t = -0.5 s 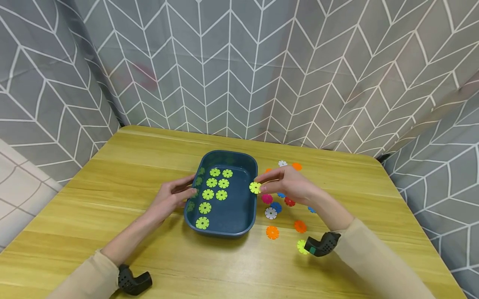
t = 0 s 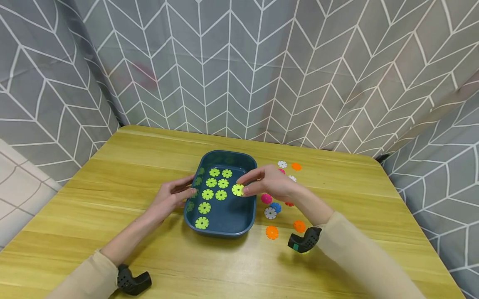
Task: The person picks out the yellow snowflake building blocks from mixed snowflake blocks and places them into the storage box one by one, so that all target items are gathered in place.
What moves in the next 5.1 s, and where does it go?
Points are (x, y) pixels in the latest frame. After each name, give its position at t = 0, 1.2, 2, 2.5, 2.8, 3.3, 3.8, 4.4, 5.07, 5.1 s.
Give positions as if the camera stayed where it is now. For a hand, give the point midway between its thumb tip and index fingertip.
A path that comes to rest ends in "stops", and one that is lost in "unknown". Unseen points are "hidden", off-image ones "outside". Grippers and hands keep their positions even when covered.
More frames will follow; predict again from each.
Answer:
yellow snowflake block: (238, 190) (219, 201) (219, 207) stops
yellow snowflake block: (302, 247) (302, 247) (302, 247) (302, 247) (302, 247) (302, 247) (302, 247) (302, 247) (297, 234) (297, 233)
orange snowflake block: (299, 226) (299, 226) (299, 226) (299, 226) (299, 226) (299, 226) (299, 226) (297, 222) (295, 218) (295, 217)
right hand: (238, 188) (218, 198) (218, 204) (218, 203) (217, 203) (218, 193) (252, 201) (289, 236) (296, 235) (296, 233)

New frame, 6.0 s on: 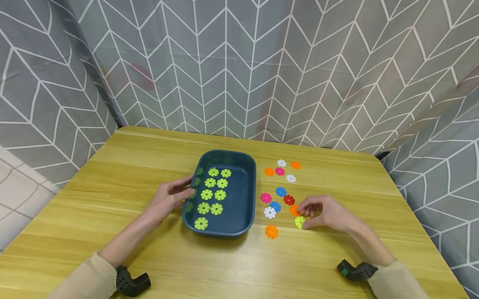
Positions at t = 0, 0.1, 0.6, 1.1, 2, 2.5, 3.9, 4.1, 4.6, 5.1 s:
yellow snowflake block: (300, 222) (300, 222) (301, 219) (301, 219) (299, 218) (297, 214) (274, 200) (270, 196) (259, 193) (242, 197)
right hand: (300, 222) (299, 223) (299, 221) (299, 221) (298, 221) (296, 216) (275, 198) (271, 195) (260, 191) (243, 195)

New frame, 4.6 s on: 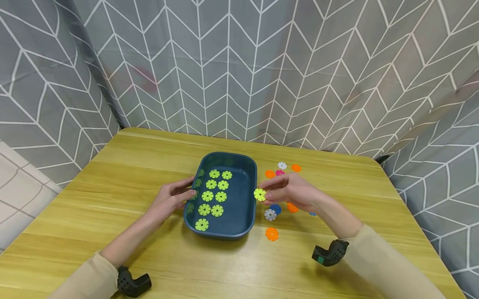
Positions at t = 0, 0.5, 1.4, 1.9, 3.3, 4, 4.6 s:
yellow snowflake block: (260, 194) (243, 199) (219, 212) (218, 217) (215, 227) stops
right hand: (261, 193) (244, 196) (218, 208) (216, 214) (213, 213) (242, 197) (250, 200)

